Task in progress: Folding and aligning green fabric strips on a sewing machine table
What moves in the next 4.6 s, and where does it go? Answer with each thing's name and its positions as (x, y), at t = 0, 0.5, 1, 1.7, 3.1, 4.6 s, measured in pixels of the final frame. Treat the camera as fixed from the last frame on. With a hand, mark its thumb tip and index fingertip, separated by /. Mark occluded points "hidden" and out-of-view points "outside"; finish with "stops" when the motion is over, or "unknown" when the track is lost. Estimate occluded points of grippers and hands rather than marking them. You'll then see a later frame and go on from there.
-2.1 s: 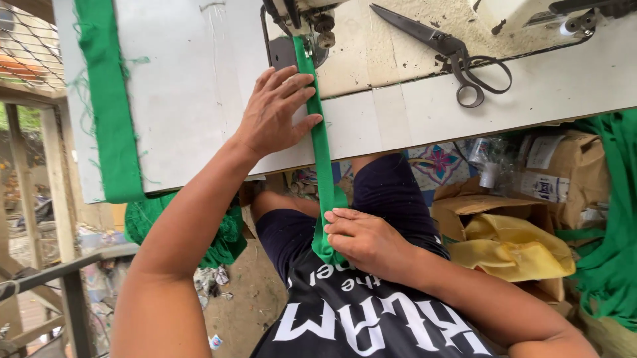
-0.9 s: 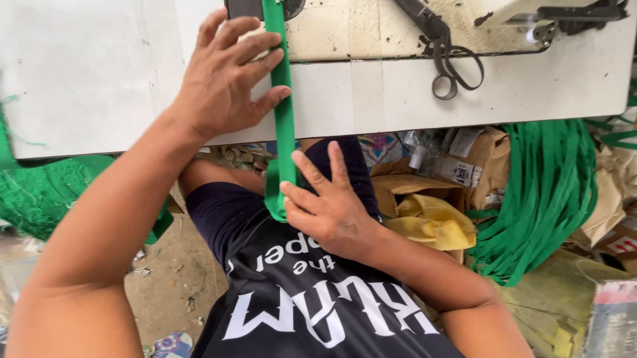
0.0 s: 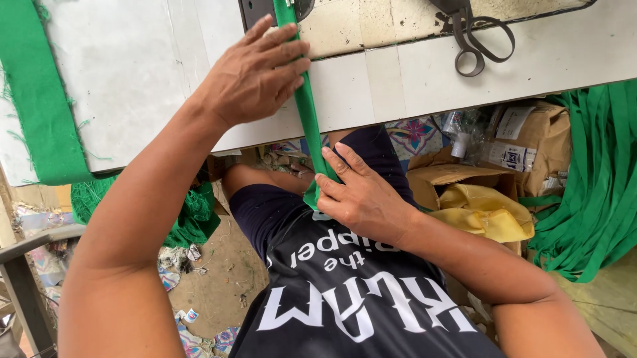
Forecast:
long folded green fabric strip: (308, 117) (307, 123) (306, 126) (303, 131) (294, 98) (293, 88)
left hand: (303, 79)/(311, 67) (299, 99)/(301, 90) (297, 109)/(309, 92) (311, 121)/(305, 78) unknown
right hand: (327, 188)/(329, 197) (324, 187)/(328, 197) (319, 187)/(322, 196) (317, 195)/(315, 193) (301, 136)/(299, 139) (290, 63)/(290, 69)

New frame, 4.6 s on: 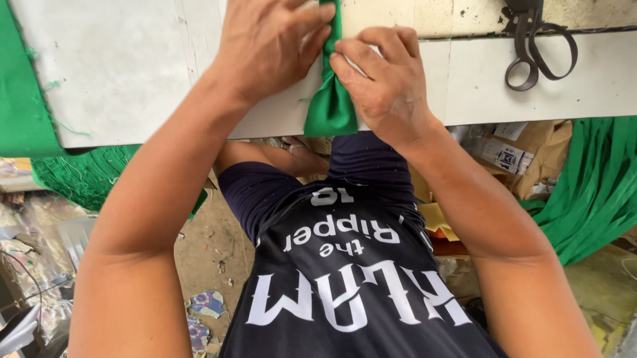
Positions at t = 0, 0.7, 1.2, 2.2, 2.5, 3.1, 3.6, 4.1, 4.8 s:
long folded green fabric strip: (330, 75) (329, 57) (325, 66) (333, 120) (339, 135) (337, 142) (332, 148) (332, 157) (327, 160)
right hand: (338, 46)/(335, 54) (329, 8)/(327, 3) (356, 75)/(358, 66) (357, 210)/(345, 200) (359, 214)/(355, 211) (347, 215)/(350, 217) (341, 225)/(346, 234) (339, 234)/(350, 246) (330, 240)/(344, 250)

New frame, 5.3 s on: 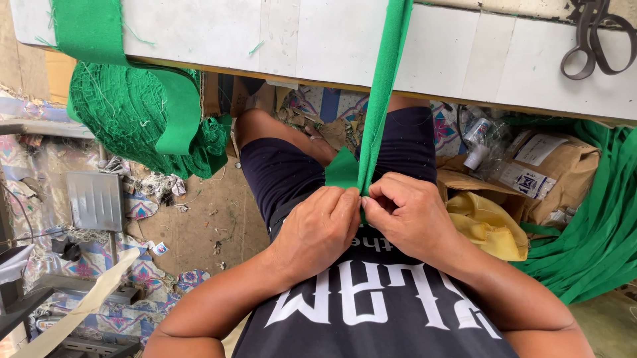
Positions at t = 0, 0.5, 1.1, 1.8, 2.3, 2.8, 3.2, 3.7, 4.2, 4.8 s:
long folded green fabric strip: (378, 109) (376, 108) (370, 107) (385, 106) (386, 111) (387, 116) (391, 118) (394, 126) (401, 72) (409, 50)
left hand: (358, 202)/(352, 202) (353, 207)/(353, 196) (341, 207)/(340, 192) (388, 80)/(366, 85) (398, 69)/(386, 87) (389, 84)/(377, 91) (390, 85)/(380, 92) (391, 90)/(382, 99) (413, 35)/(419, 38) outside/(403, 4)
right hand: (364, 196)/(374, 207) (362, 199)/(367, 206) (364, 189)/(357, 185) (370, 179)/(366, 179) (372, 178)/(369, 176) (383, 174)/(381, 174) (382, 183)/(384, 183) (393, 180)/(387, 174) (382, 155)/(381, 158) (381, 148)/(387, 153)

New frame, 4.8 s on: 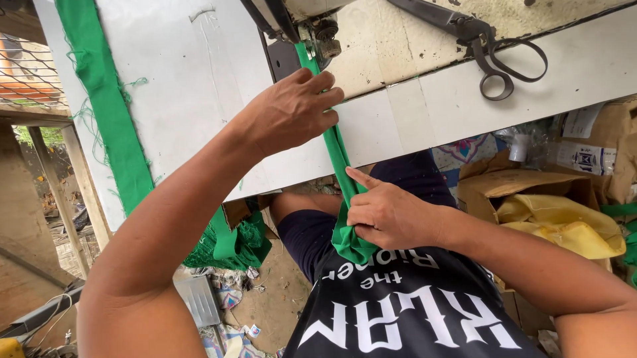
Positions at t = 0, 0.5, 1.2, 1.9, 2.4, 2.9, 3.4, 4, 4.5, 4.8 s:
long folded green fabric strip: (335, 147) (338, 145) (337, 148) (338, 157) (341, 163) (335, 157) (331, 159) (326, 159) (326, 164) (330, 168)
left hand: (327, 103)/(315, 121) (329, 111)/(326, 114) (329, 114)/(315, 117) (317, 104)/(314, 118) (313, 106)/(308, 127) (331, 114)/(332, 112) (326, 124)/(316, 92) (321, 118)/(314, 94) (325, 128)/(311, 100) (334, 154)/(324, 131)
right hand: (349, 224)/(355, 226) (352, 228)/(359, 229) (353, 232)/(361, 231) (354, 250)/(364, 248) (367, 252)/(362, 249) (350, 239)/(352, 237) (349, 244)/(348, 243) (336, 231)/(336, 225) (334, 215)/(334, 218) (343, 219)/(337, 214)

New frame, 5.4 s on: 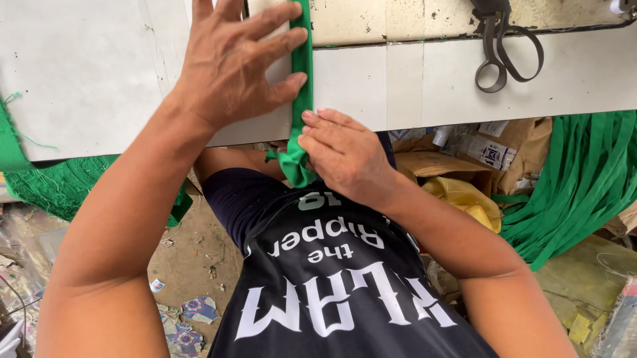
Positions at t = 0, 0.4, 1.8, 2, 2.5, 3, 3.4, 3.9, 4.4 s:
long folded green fabric strip: (302, 99) (296, 90) (293, 64) (295, 59) (283, 100) (302, 92) (310, 111) (320, 137) (320, 151)
left hand: (301, 72)/(301, 37) (302, 52)/(295, 22) outside outside (262, 7)/outside (308, 193)/(284, 158) (315, 206)/(315, 186) (323, 238)/(321, 206) (315, 243)/(312, 230)
right hand: (305, 147)/(299, 138) (305, 119)/(300, 113) (293, 6)/outside (329, 104)/(323, 87) (273, 197)/(267, 168) (294, 200)/(294, 189) (336, 199)/(331, 185) (333, 223)/(337, 218) (330, 233)/(340, 238)

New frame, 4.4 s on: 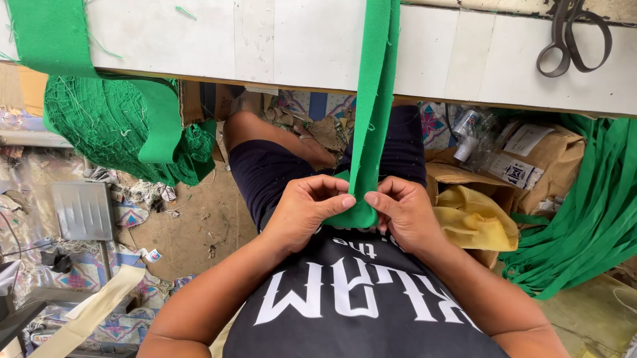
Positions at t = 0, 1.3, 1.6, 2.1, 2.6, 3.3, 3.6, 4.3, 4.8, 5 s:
long folded green fabric strip: (373, 109) (357, 115) (356, 117) (354, 106) (344, 97) (362, 81) (371, 105) (375, 109) (380, 109) (382, 113)
left hand: (353, 199)/(350, 189) (341, 207)/(339, 210) (339, 212)/(337, 212) (330, 220)/(333, 203) (320, 213)/(316, 196) (340, 221)/(338, 208) (364, 95)/(362, 102) (383, 72)/(372, 84) (381, 80)/(373, 82) (379, 77)/(373, 83)
right hand: (366, 196)/(375, 204) (348, 208)/(354, 215) (346, 210)/(349, 214) (343, 211)/(341, 212) (342, 206)/(324, 210) (347, 215)/(339, 197) (353, 196)/(348, 194) (360, 192)/(359, 188) (373, 185)/(372, 185) (374, 203)/(373, 202)

